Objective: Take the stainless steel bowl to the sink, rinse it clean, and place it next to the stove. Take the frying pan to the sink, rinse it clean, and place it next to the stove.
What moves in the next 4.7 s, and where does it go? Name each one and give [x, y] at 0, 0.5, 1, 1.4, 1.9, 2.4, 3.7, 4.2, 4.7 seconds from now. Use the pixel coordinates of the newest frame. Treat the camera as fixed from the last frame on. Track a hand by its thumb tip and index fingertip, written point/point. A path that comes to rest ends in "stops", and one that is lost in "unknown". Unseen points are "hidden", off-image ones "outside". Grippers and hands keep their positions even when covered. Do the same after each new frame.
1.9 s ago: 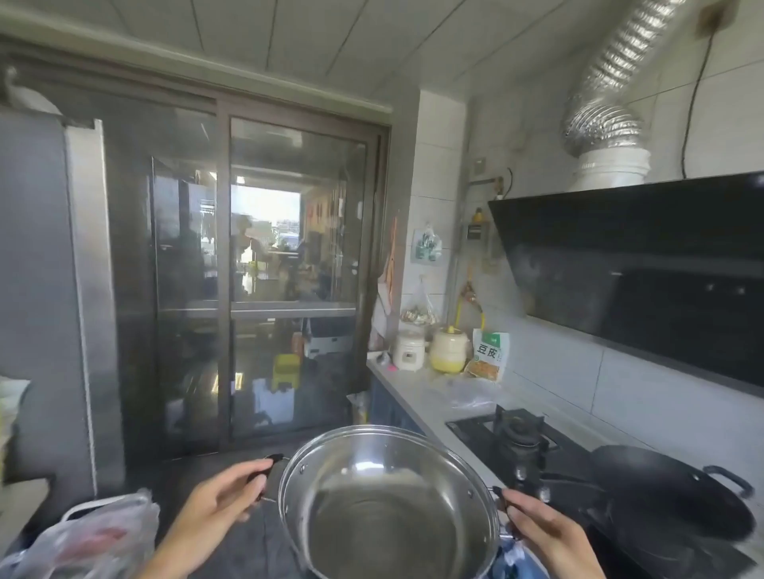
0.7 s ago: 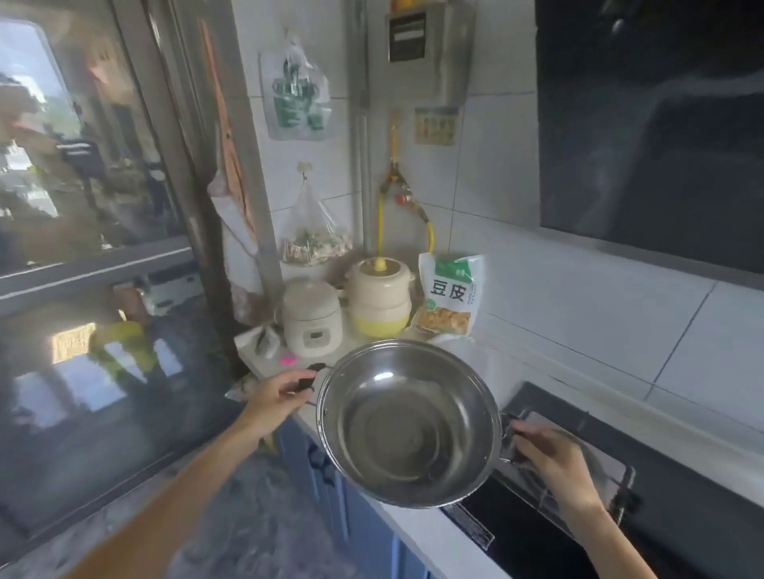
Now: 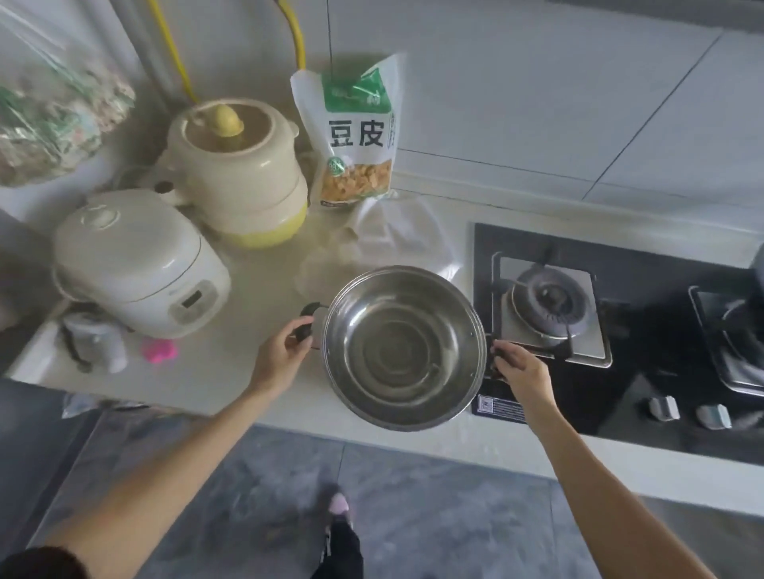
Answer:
stainless steel bowl with two handles: [403, 347] [400, 375] outside outside outside hidden hidden hidden hidden
left hand: [310, 343]/[315, 325] [307, 365]/[310, 343] outside/[247, 515] unknown
right hand: [497, 363]/[492, 346] [496, 384]/[495, 361] outside unknown

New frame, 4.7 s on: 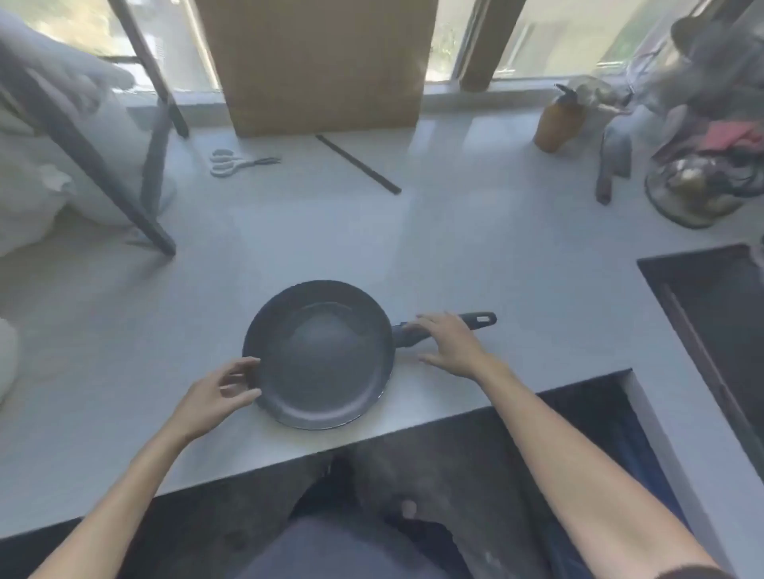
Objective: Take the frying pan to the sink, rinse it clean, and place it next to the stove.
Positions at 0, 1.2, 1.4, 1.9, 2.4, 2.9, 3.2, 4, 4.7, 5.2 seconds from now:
black frying pan: [319, 355] outside [747, 340] [672, 344] [664, 343] [664, 343] [660, 344] [693, 351] [734, 320] [709, 339]
left hand: [260, 395]/[266, 366] [736, 300]/[760, 295] [704, 295]/[719, 291] [645, 305]/[655, 301] [720, 284]/[725, 272] outside [701, 295]/[703, 288] [660, 310]/[654, 316] [722, 279]/[726, 281] [663, 303]/[662, 316]
right hand: [419, 357]/[408, 327] outside outside [711, 408]/[719, 395] [699, 402]/[715, 387] [697, 401]/[716, 387] [695, 403]/[706, 392] outside/[761, 393] [754, 392]/outside outside

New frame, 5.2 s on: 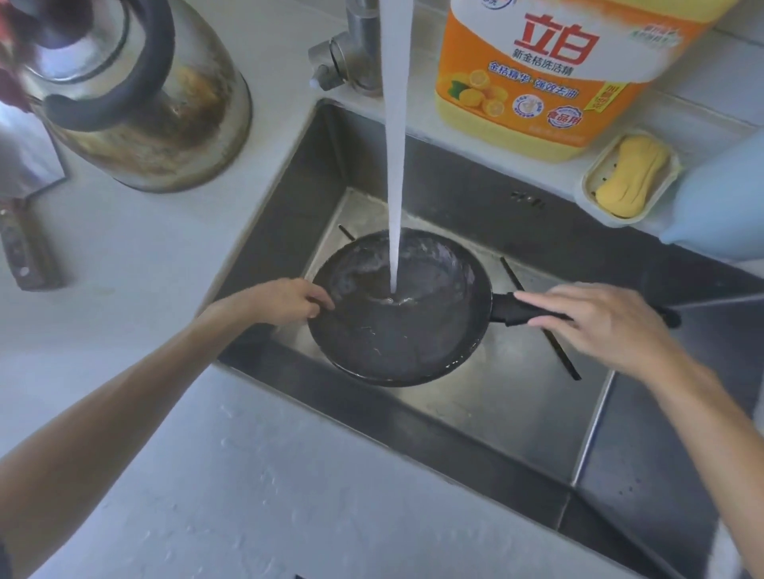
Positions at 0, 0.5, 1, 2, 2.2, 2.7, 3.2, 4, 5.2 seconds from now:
black frying pan: [400, 307] [424, 252] [400, 320] [422, 236] [426, 233] [449, 275] [417, 266] [436, 269] [397, 288]
left hand: [312, 311]/[334, 318] [322, 251]/[348, 239] [317, 296]/[334, 307] [323, 244]/[302, 233] [327, 230]/[308, 211] [340, 261]/[368, 220] [338, 222]/[351, 238] [345, 292]/[344, 238] [318, 257]/[328, 250]
right hand: [533, 318]/[514, 292] [537, 328]/[544, 307] [532, 333]/[511, 308] [536, 326]/[549, 296] [531, 327]/[535, 299] [590, 312]/[590, 275] [550, 304]/[555, 270] [571, 307]/[567, 262] [521, 330]/[519, 297]

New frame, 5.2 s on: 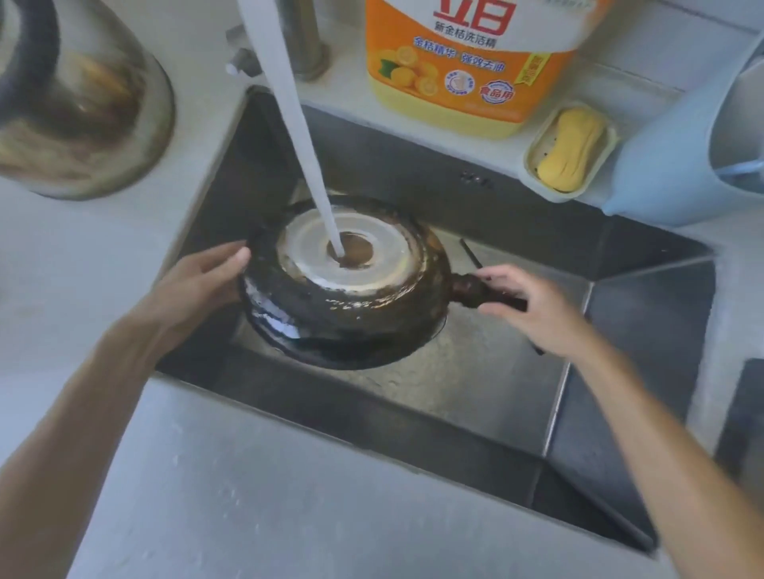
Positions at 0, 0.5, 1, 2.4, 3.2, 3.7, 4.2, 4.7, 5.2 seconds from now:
black frying pan: [346, 282] [354, 270] [364, 292] [365, 310] [365, 310] [367, 309] [407, 259] [584, 235] outside
left hand: [257, 257]/[272, 248] [250, 228]/[262, 206] [263, 260]/[282, 241] [304, 288]/[300, 267] [271, 112]/[255, 58] [296, 313]/[309, 298] [312, 257]/[314, 242] [340, 203]/[355, 207] [563, 298]/[742, 291]
right hand: [476, 312]/[470, 281] [470, 369]/[478, 332] [505, 312]/[495, 280] [451, 340]/[446, 318] [451, 343]/[448, 319] [453, 344]/[444, 311] [529, 320]/[527, 300] outside outside

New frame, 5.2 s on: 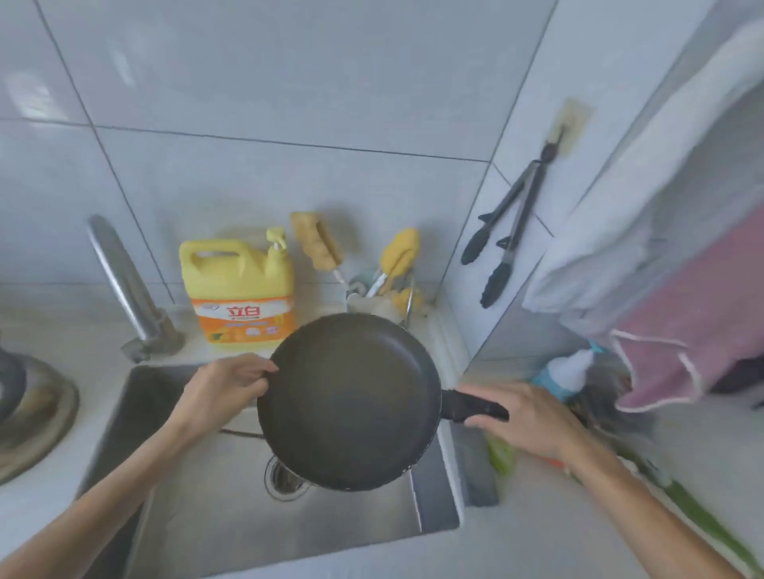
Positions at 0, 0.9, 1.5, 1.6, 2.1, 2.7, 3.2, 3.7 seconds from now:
black frying pan: [350, 401] outside hidden hidden hidden hidden hidden hidden
left hand: [264, 389]/[283, 370] outside unknown

